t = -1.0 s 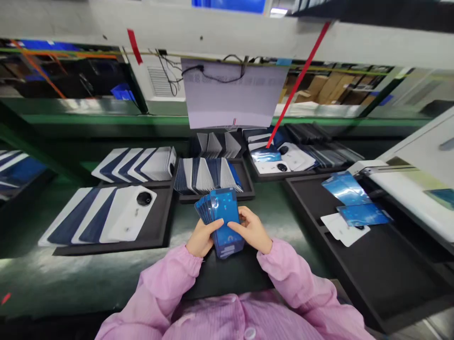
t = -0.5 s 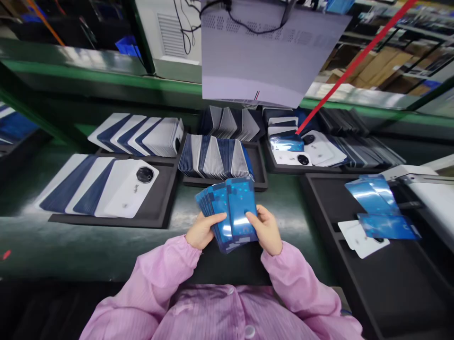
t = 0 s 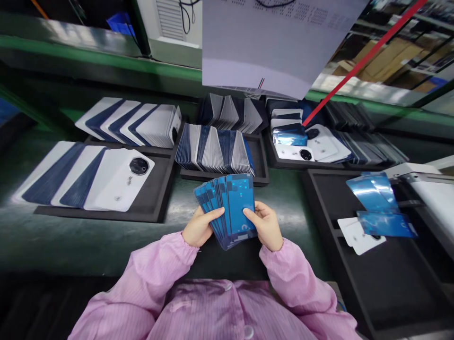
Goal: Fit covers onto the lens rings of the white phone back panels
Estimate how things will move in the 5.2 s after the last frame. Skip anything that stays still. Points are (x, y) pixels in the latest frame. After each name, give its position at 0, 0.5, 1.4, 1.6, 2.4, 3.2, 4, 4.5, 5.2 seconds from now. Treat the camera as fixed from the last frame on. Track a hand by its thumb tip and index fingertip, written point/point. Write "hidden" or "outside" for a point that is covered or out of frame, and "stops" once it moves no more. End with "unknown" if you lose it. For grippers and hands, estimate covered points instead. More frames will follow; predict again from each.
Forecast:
right hand: (244, 209)/(245, 207) (253, 206)/(253, 205) (250, 207)/(249, 202) (265, 203)/(263, 198) (247, 212)/(248, 205) (262, 206)/(262, 195) (255, 216)/(256, 199) (260, 213)/(259, 195) (256, 215)/(259, 195)

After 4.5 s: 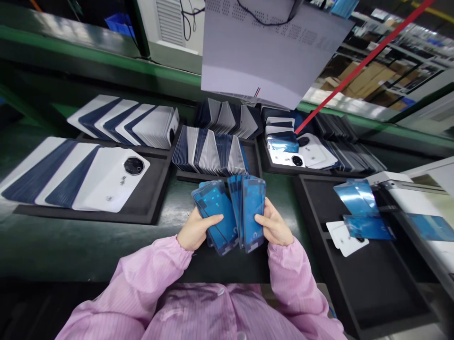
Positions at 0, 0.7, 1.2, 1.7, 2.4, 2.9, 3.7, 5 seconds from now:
stack of white phone back panels with blue inner film: (231, 213) (230, 216) (232, 214) (234, 213) (230, 212) (234, 209) (233, 207) (235, 228)
left hand: (224, 215)/(219, 200) (225, 214)/(219, 199) (222, 214)/(213, 198) (222, 215)/(216, 198) (220, 210)/(212, 195) (218, 208)/(213, 194) (217, 205)/(211, 192) (242, 242)/(219, 205)
right hand: (255, 215)/(254, 197) (251, 217)/(254, 197) (257, 215)/(258, 195) (257, 213)/(258, 195) (255, 217)/(256, 194) (257, 213)/(260, 191) (256, 213)/(260, 191) (225, 242)/(240, 204)

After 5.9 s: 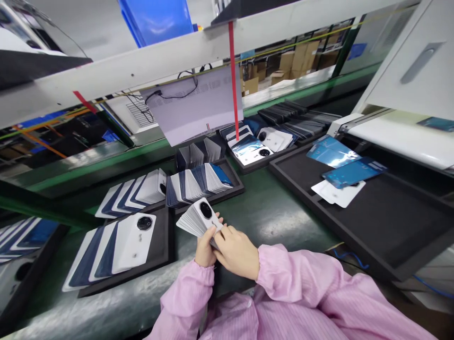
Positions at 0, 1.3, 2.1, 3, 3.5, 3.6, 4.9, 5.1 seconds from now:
stack of white phone back panels with blue inner film: (203, 223) (231, 240) (221, 236) stops
white phone back panel: (211, 223) (229, 237) (217, 233) stops
left hand: (214, 226)/(216, 216) (224, 229)/(219, 223) (218, 229)/(208, 217) (213, 225)/(206, 214) stops
right hand: (217, 252)/(214, 240) (225, 220)/(223, 205) (216, 214)/(215, 210) (219, 234)/(211, 231) (219, 235)/(209, 229) (219, 235)/(209, 229) (220, 231)/(211, 226) (219, 226)/(216, 202)

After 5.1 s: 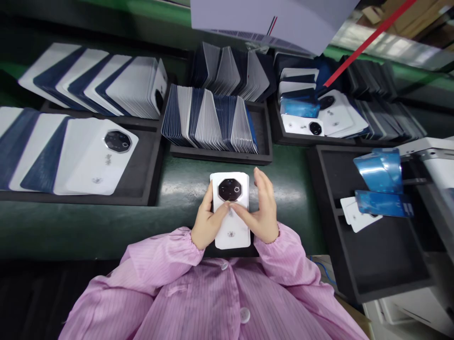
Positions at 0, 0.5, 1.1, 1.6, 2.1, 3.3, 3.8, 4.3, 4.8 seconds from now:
white phone back panel: (231, 211) (279, 197) (254, 195) stops
white phone back panel: hidden (231, 213) (233, 216) (232, 214) (227, 209) (227, 209) (227, 209) (229, 212) (276, 201)
right hand: (235, 204)/(251, 175) (287, 190)/(303, 176) (248, 198)/(252, 191) (240, 192)/(244, 193) (235, 212)/(231, 215) (231, 215)/(226, 219) (231, 216)/(227, 218) (234, 199)/(246, 171) (287, 189)/(303, 178)

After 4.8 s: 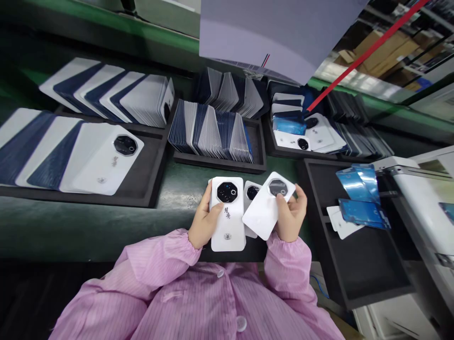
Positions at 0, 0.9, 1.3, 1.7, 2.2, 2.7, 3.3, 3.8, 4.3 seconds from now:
white phone back panel: (269, 205) (254, 209) (254, 197) stops
right hand: (279, 195)/(293, 186) (254, 196)/(258, 191) (235, 191)/(237, 192) (238, 191)/(242, 187) (233, 201)/(231, 205) (229, 212)/(228, 212) (228, 212)/(226, 211) (228, 213)/(226, 214) (230, 216)/(226, 214)

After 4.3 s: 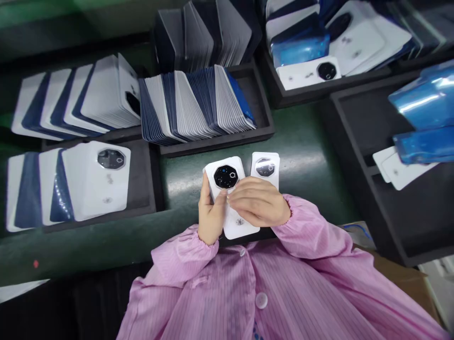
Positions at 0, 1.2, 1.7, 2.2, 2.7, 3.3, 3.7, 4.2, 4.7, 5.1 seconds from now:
white phone back panel: (232, 197) (232, 198) (237, 202) (274, 190) (266, 186) (262, 182) stops
right hand: (234, 208)/(227, 208) (234, 208)/(225, 210) (238, 182)/(243, 152) (280, 169)/(286, 153) (270, 172)/(279, 159) (237, 181)/(243, 183) (237, 207)/(235, 212) (236, 211)/(226, 214) (236, 211)/(227, 215) (238, 198)/(237, 181)

